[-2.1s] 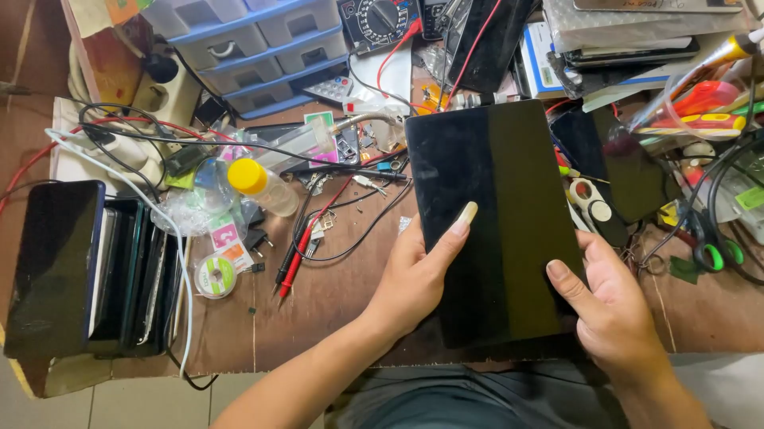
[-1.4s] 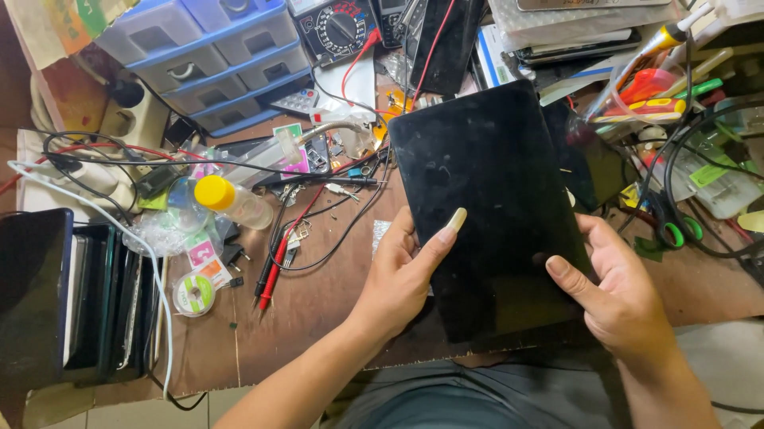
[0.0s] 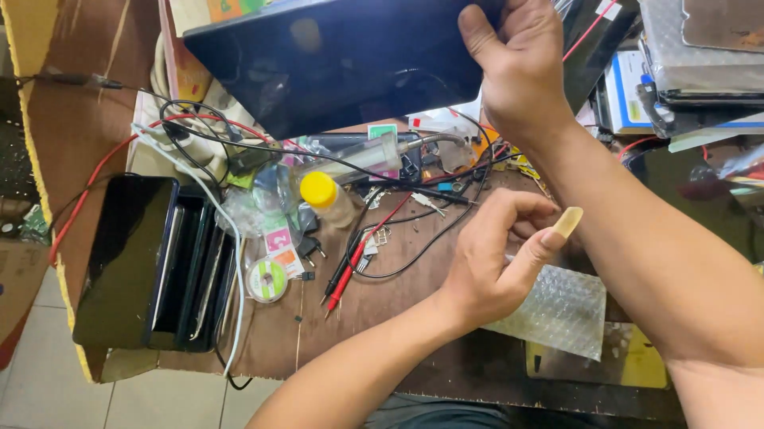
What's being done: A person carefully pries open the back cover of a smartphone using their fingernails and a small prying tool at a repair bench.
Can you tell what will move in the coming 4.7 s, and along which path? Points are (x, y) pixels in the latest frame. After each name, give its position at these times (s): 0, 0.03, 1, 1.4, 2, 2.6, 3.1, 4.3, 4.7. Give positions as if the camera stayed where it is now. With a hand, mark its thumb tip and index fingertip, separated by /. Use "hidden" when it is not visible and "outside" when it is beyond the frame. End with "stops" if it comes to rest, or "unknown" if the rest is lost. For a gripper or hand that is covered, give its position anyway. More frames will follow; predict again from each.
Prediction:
large black tablet: (346, 62) (346, 66) (319, 90) stops
bubble wrap pouch: (547, 307) (547, 307) (547, 307) (547, 307) (547, 307) (547, 307) (547, 307) (588, 300) (566, 279)
left hand: (554, 235)/(549, 215) (554, 234)/(547, 218) (562, 234)/(554, 227) (560, 234)/(553, 230) (574, 296)/(568, 272) (545, 310)/(536, 279) (420, 290)/(411, 274) (544, 318)/(563, 267) (538, 286)/(544, 241)
right hand: (455, 12)/outside (455, 12)/outside (418, 44)/(430, 39) (416, 52)/(417, 41) (569, 196)/(594, 147) (715, 428)/(701, 386) (739, 328)/(749, 312) (685, 255)/(763, 213) (678, 249)/(739, 213)

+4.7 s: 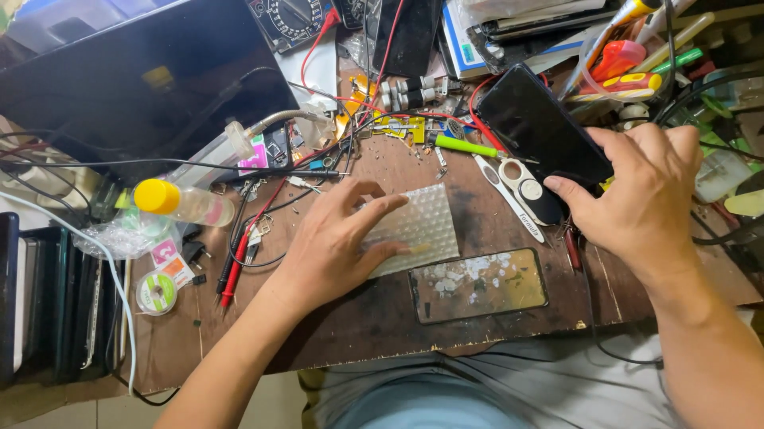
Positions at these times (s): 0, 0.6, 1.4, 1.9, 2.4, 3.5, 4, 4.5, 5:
blue POCO smartphone: (544, 131) (455, 197) (395, 194) (417, 192) (417, 192) (412, 208) (405, 215) (382, 220) (356, 213)
bubble wrap pouch: (400, 231) (373, 211) (373, 211) (373, 211) (373, 211) (373, 211) (373, 211) (373, 211) (405, 204)
left hand: (408, 244)/(402, 201) (416, 201)/(404, 146) (317, 181)/(367, 152) (342, 185)/(364, 176) (335, 177)/(364, 182) (326, 174)/(365, 187) (316, 175)/(370, 168) (308, 171)/(372, 137) (296, 162)/(359, 160)
right hand: (550, 182)/(589, 136) (520, 231)/(515, 204) (447, 235)/(439, 196) (471, 220)/(467, 188) (464, 205)/(470, 186) (462, 237)/(472, 209) (468, 238)/(459, 216) (444, 263)/(413, 253) (416, 243)/(416, 185)

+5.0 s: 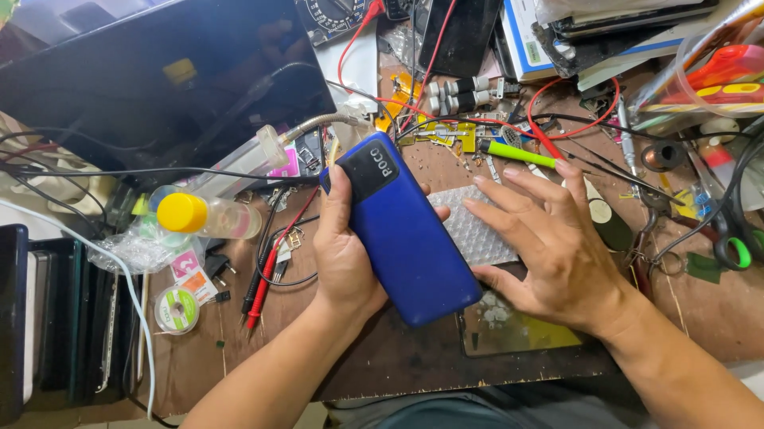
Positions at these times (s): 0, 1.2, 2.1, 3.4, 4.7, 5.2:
blue POCO smartphone: (400, 231) (393, 230) (412, 235) (443, 227) (473, 211) (473, 212)
bubble wrap pouch: (463, 226) (483, 238) (489, 242) (487, 250) stops
left hand: (334, 171)/(403, 169) (330, 169)/(392, 167) (357, 172)/(373, 151) (370, 182)/(396, 147) (409, 195)/(404, 185) (408, 194)/(403, 186)
right hand: (466, 266)/(471, 201) (481, 282)/(495, 208) (487, 304)/(502, 199) (507, 294)/(495, 237) (569, 226)/(543, 200) (566, 226)/(541, 201)

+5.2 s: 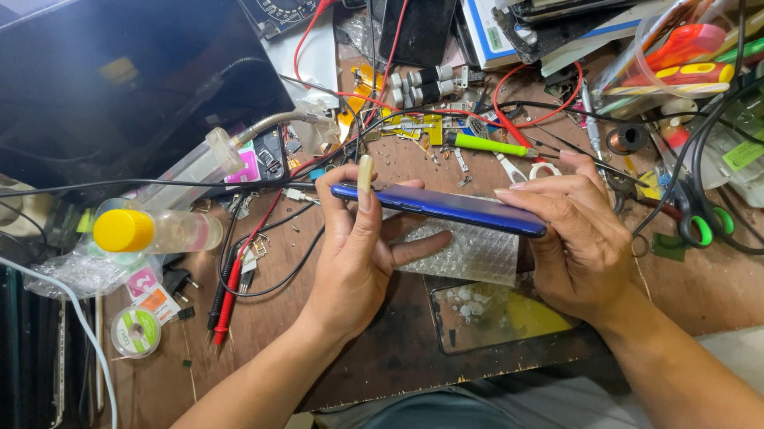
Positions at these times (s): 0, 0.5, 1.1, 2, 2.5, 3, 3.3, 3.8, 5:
blue POCO smartphone: (438, 209) (440, 208) (465, 202) (452, 200) (460, 206) (472, 202) (476, 206) (482, 199) (417, 220)
left hand: (370, 195)/(366, 185) (372, 192)/(369, 186) (357, 201)/(389, 174) (366, 185)/(383, 167) (364, 184)/(373, 146) (358, 184)/(391, 163) (353, 184)/(397, 166) (363, 188)/(399, 170) (446, 268)/(408, 166)
right hand: (532, 218)/(506, 193) (509, 234)/(507, 194) (533, 214)/(527, 196) (509, 258)/(550, 152) (536, 259)/(528, 182) (570, 241)/(535, 184) (573, 247)/(540, 188) (582, 228)/(541, 180) (473, 222)/(450, 143)

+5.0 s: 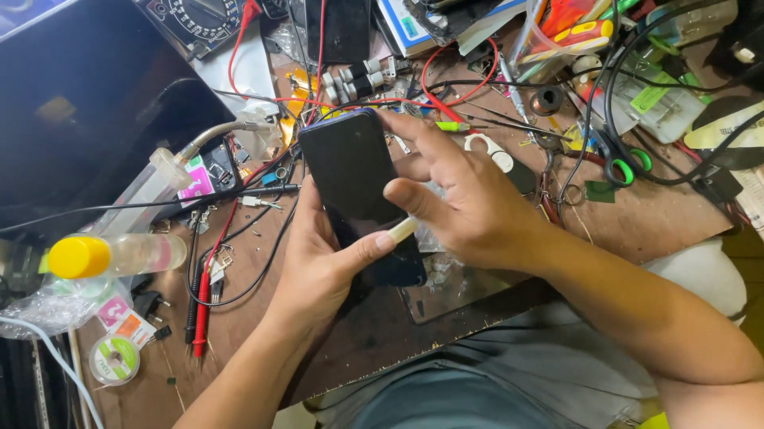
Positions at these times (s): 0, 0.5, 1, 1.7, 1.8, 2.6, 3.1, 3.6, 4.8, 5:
blue POCO smartphone: (362, 198) (330, 179) (334, 179) (387, 213) (397, 218) (404, 219) (377, 212) (383, 213) stops
black and white pocket magnifier with SIM pin: (501, 167) (501, 167) (513, 145) (473, 156) (462, 164) (452, 182) (440, 193) (429, 220) (441, 220) (443, 215)
left hand: (392, 235)/(349, 151) (361, 205)/(304, 146) (372, 209)/(312, 149) (425, 250)/(421, 211) (433, 263)/(430, 216) (431, 253)/(430, 250) (403, 226)/(406, 226) (406, 232)/(411, 230) (404, 225)/(410, 226) (404, 226)/(410, 228)
right hand: (397, 185)/(378, 122) (514, 156)/(515, 134) (512, 163)/(513, 117) (496, 166)/(493, 102) (486, 172)/(480, 107) (468, 180)/(482, 141) (472, 201)/(464, 159) (418, 262)/(421, 185) (421, 245)/(410, 214) (428, 232)/(417, 210)

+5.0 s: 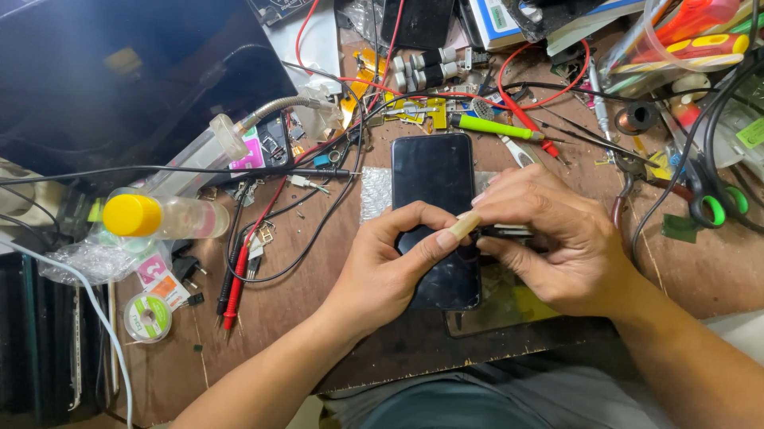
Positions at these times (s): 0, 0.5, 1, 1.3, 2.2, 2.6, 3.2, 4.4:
blue POCO smartphone: (436, 220) (434, 217) (440, 215) (441, 217) (420, 202) (410, 189) (376, 181) (421, 194)
bubble wrap pouch: (436, 214) (436, 214) (436, 214) (436, 214) (436, 214) (436, 214) (444, 235) (467, 245)
black and white pocket magnifier with SIM pin: (511, 231) (523, 228) (518, 249) (511, 252) (532, 232) (563, 214) (512, 265) (513, 211)
left hand: (456, 232)/(460, 236) (455, 225)/(461, 222) (473, 253)/(469, 249) (463, 251)/(461, 255) (439, 221)/(432, 207) (413, 199)/(388, 130) (362, 174)/(356, 125) (439, 210)/(437, 218)
right hand: (483, 244)/(475, 219) (501, 242)/(510, 200) (488, 269)/(485, 203) (477, 276)/(468, 208) (495, 232)/(495, 230) (529, 211)/(532, 217) (489, 265)/(453, 217) (462, 217)/(467, 217)

